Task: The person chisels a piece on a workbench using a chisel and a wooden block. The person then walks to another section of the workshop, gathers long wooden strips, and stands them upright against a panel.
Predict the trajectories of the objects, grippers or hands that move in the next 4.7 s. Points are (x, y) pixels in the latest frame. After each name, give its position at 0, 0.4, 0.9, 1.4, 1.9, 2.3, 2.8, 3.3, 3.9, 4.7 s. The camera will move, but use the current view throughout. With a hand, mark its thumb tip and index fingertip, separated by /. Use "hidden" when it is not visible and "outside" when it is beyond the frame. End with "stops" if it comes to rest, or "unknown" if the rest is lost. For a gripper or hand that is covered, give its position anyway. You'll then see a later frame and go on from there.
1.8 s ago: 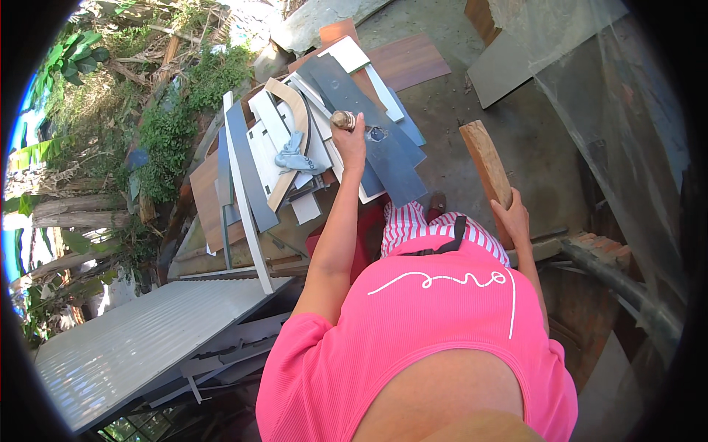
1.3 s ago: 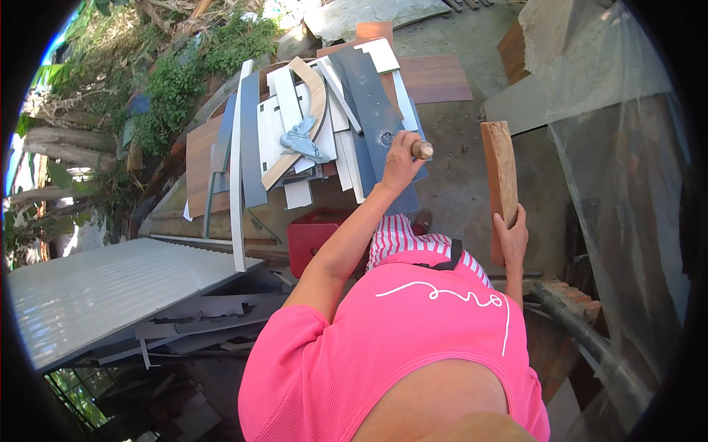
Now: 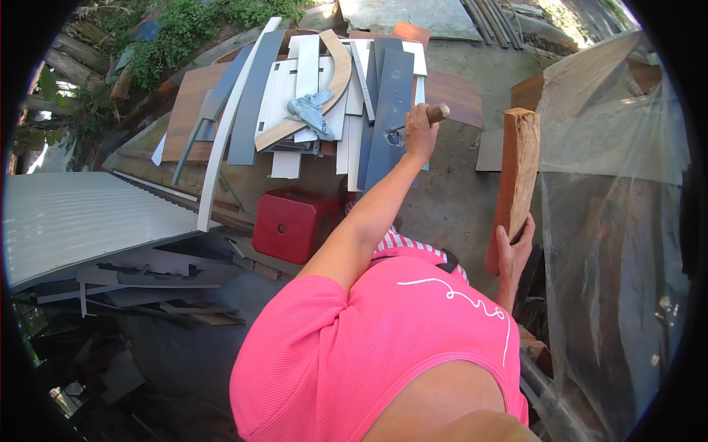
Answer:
wood-handled chisel: (421, 120) (414, 118) (420, 122) (423, 118) (411, 123) (337, 136) (367, 128) (369, 130) (389, 127) (430, 116)
long wooden block: (515, 188) (506, 191) (506, 185) (476, 155) (519, 178) (493, 195) (455, 145) (451, 144) (439, 133) (467, 147)
left hand: (435, 121)/(427, 109) (430, 117)/(418, 106) (435, 122)/(428, 111) (439, 122)/(434, 112) (413, 128)/(405, 116) (355, 128)/(347, 125) (382, 123)/(372, 121) (383, 131)/(375, 118) (397, 133)/(400, 117) (436, 125)/(432, 112)
right hand: (499, 226)/(525, 210) (493, 227)/(516, 212) (493, 224)/(517, 207) (472, 191)/(496, 173) (502, 205)/(512, 191) (489, 216)/(497, 206) (458, 174)/(473, 158) (455, 166)/(468, 156) (447, 160)/(460, 147) (463, 161)/(473, 160)

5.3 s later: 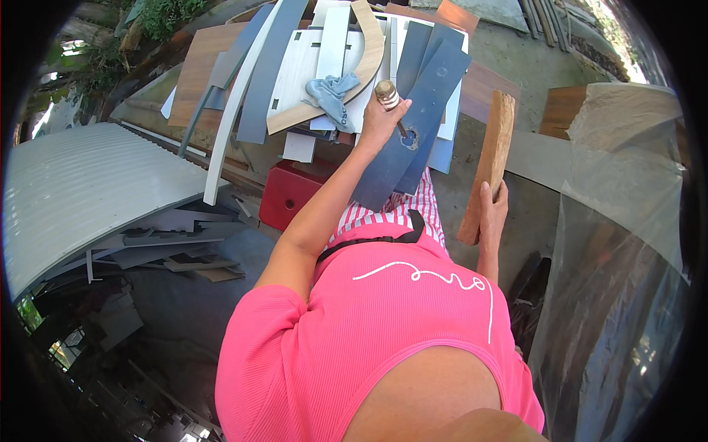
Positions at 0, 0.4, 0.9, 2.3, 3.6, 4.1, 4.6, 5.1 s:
wood-handled chisel: (392, 107) (375, 112) (381, 117) (389, 119) (369, 108) (390, 114) (393, 116) (364, 115)
long wooden block: (491, 164) (481, 151) (478, 153) (416, 83) (457, 120) (491, 85) (392, 63) (456, 109)
left hand: (408, 101)/(400, 103) (388, 100)/(381, 103) (400, 113)/(388, 111) (405, 120)/(385, 107) (377, 98)/(359, 96) (406, 111)/(387, 107) (409, 112)/(387, 100) (365, 102)/(340, 100)
right hand: (486, 183)/(499, 179) (475, 174)/(491, 167) (473, 177)/(490, 168) (450, 161)/(474, 109) (461, 166)/(484, 142) (485, 156)/(513, 111) (446, 148)/(470, 88) (464, 148)/(480, 123)

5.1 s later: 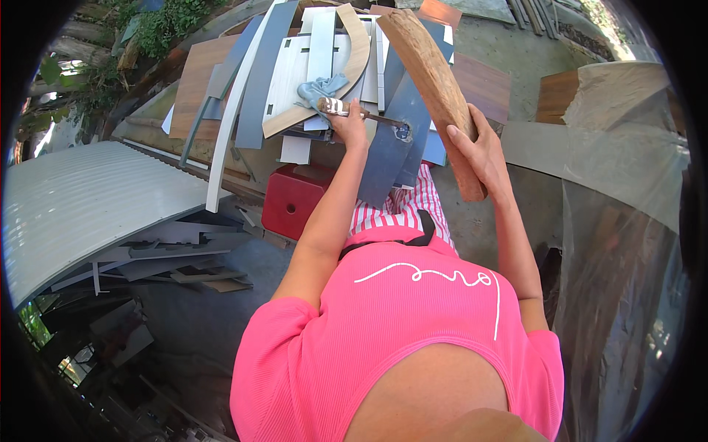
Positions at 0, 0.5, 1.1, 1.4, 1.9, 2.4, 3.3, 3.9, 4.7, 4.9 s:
wood-handled chisel: (356, 113) (359, 111) (378, 117) (385, 119) (373, 114) (371, 110) (376, 110) (389, 107) stops
long wooden block: (440, 94) (475, 120) (458, 118) (433, 88) (427, 63) (444, 76) (443, 63) (409, 59) (405, 49) (383, 57)
left hand: (356, 100)/(332, 100) (360, 98)/(340, 98) (394, 112)/(382, 108) (401, 117)/(385, 109) (390, 107)/(375, 105) (388, 104)/(373, 102) (392, 105)/(377, 102) (406, 108)/(391, 98) stops
right hand: (451, 129)/(467, 106) (479, 151)/(493, 138) (465, 154)/(480, 134) (447, 160)/(471, 118) (458, 151)/(486, 94) (461, 147)/(485, 105) (460, 137)/(486, 91) (451, 139)/(476, 88) (435, 118)/(457, 67) (429, 126)/(452, 74)

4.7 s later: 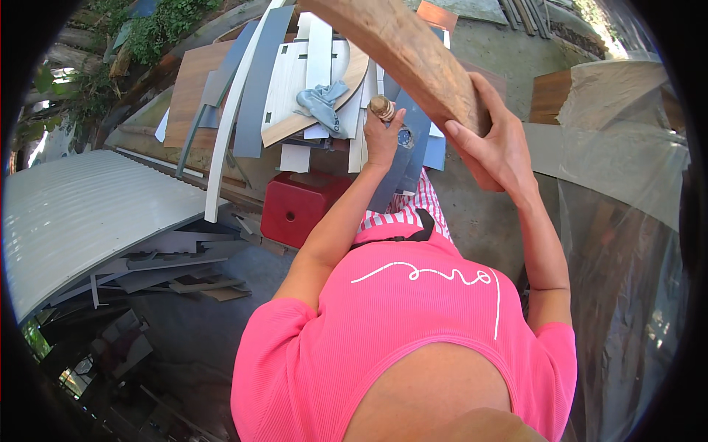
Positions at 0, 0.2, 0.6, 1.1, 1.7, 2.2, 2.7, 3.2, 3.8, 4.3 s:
wood-handled chisel: (386, 113) (390, 113) (366, 111) (370, 118) (374, 122) (376, 124) (384, 127) stops
long wooden block: (415, 61) (391, 68) (455, 95) (480, 159) (492, 164) (496, 158) (486, 135) (391, 94) (393, 123) (381, 109)
left hand: (404, 112)/(387, 103) (408, 112)/(391, 103) (382, 106)/(372, 104) (383, 110)/(373, 108) (387, 116)/(376, 113) (389, 117)/(376, 115) (401, 124)/(388, 117) (397, 118)/(380, 116) (400, 117)/(386, 109) (396, 113)/(375, 105)
right hand: (444, 131)/(465, 80) (437, 138)/(459, 86) (463, 142)/(476, 114) (487, 193)/(502, 168) (498, 195)/(510, 171) (502, 187)/(514, 164) (497, 174)/(509, 143) (465, 155)/(467, 91) (444, 148)/(429, 102) (435, 140)/(427, 89)

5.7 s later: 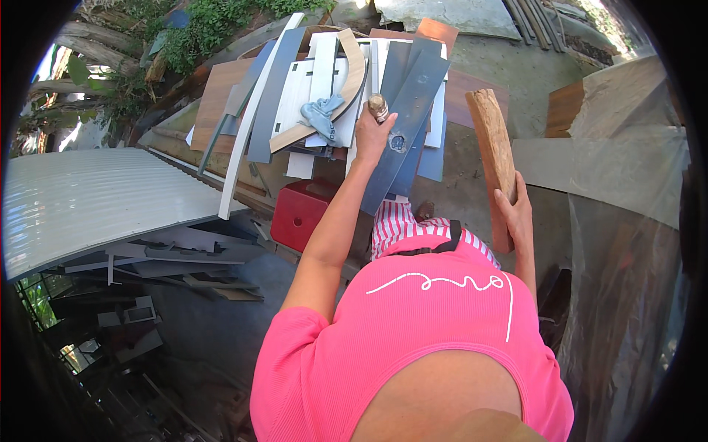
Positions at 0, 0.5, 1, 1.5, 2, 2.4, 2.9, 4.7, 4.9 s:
wood-handled chisel: (381, 112) (402, 107) (408, 102) (387, 102) (362, 119) (358, 123) (353, 127) (371, 131) (373, 122)
long wooden block: (496, 164) (497, 166) (499, 170) (502, 178) (496, 175) (492, 175) (490, 175) (352, 111) (370, 121)
left hand: (395, 117)/(379, 108) (414, 115)/(401, 103) (419, 113)/(406, 100) (403, 101)/(386, 94) (373, 114)/(361, 113) (370, 118)/(362, 116) (362, 121)/(357, 119) (386, 129)/(375, 118) (390, 127)/(375, 115)
right hand: (497, 191)/(516, 171) (498, 195)/(517, 175) (499, 199)/(518, 178) (500, 206)/(519, 186) (498, 203)/(517, 181) (493, 204)/(514, 182) (492, 203)/(512, 181) (403, 145)/(395, 94) (412, 150)/(404, 107)

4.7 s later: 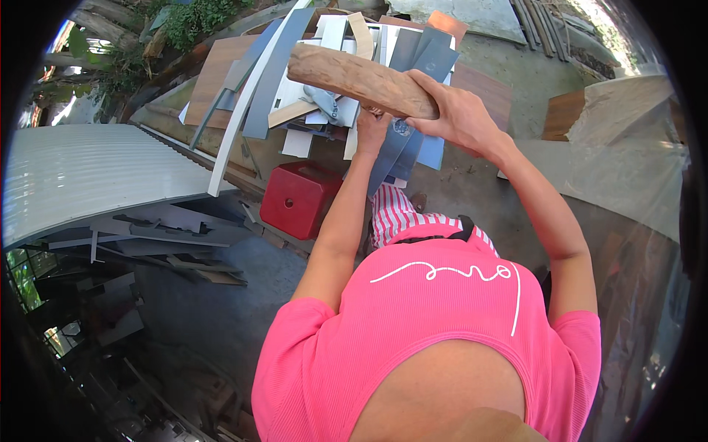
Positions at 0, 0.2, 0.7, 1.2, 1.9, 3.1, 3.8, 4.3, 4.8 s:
wood-handled chisel: (376, 112) (379, 103) (385, 86) (373, 85) (369, 108) (285, 132) (301, 95) (333, 92) (336, 94)
long wooden block: (367, 83) (382, 97) (446, 99) (515, 152) (505, 154) (377, 100) (375, 89) stops
dark blue board with a round hole: (403, 126) (403, 126) (403, 126) (403, 126) (403, 126) (403, 126) (413, 113) (411, 117) (422, 124)
left hand: (392, 111)/(381, 100) (396, 109)/(382, 96) (395, 82)/(379, 71) (383, 77)/(368, 73) (371, 97)/(358, 97) (300, 124)/(293, 129) (316, 81)/(310, 85) (355, 83)/(347, 84) (357, 87)/(348, 87)
right hand: (415, 123)/(412, 72) (422, 131)/(417, 87) (460, 133)/(473, 101) (513, 176)/(525, 161) (504, 178)/(518, 162) (369, 113)/(393, 98) (377, 165)/(413, 155) (382, 182)/(420, 172) (403, 193)/(437, 179)

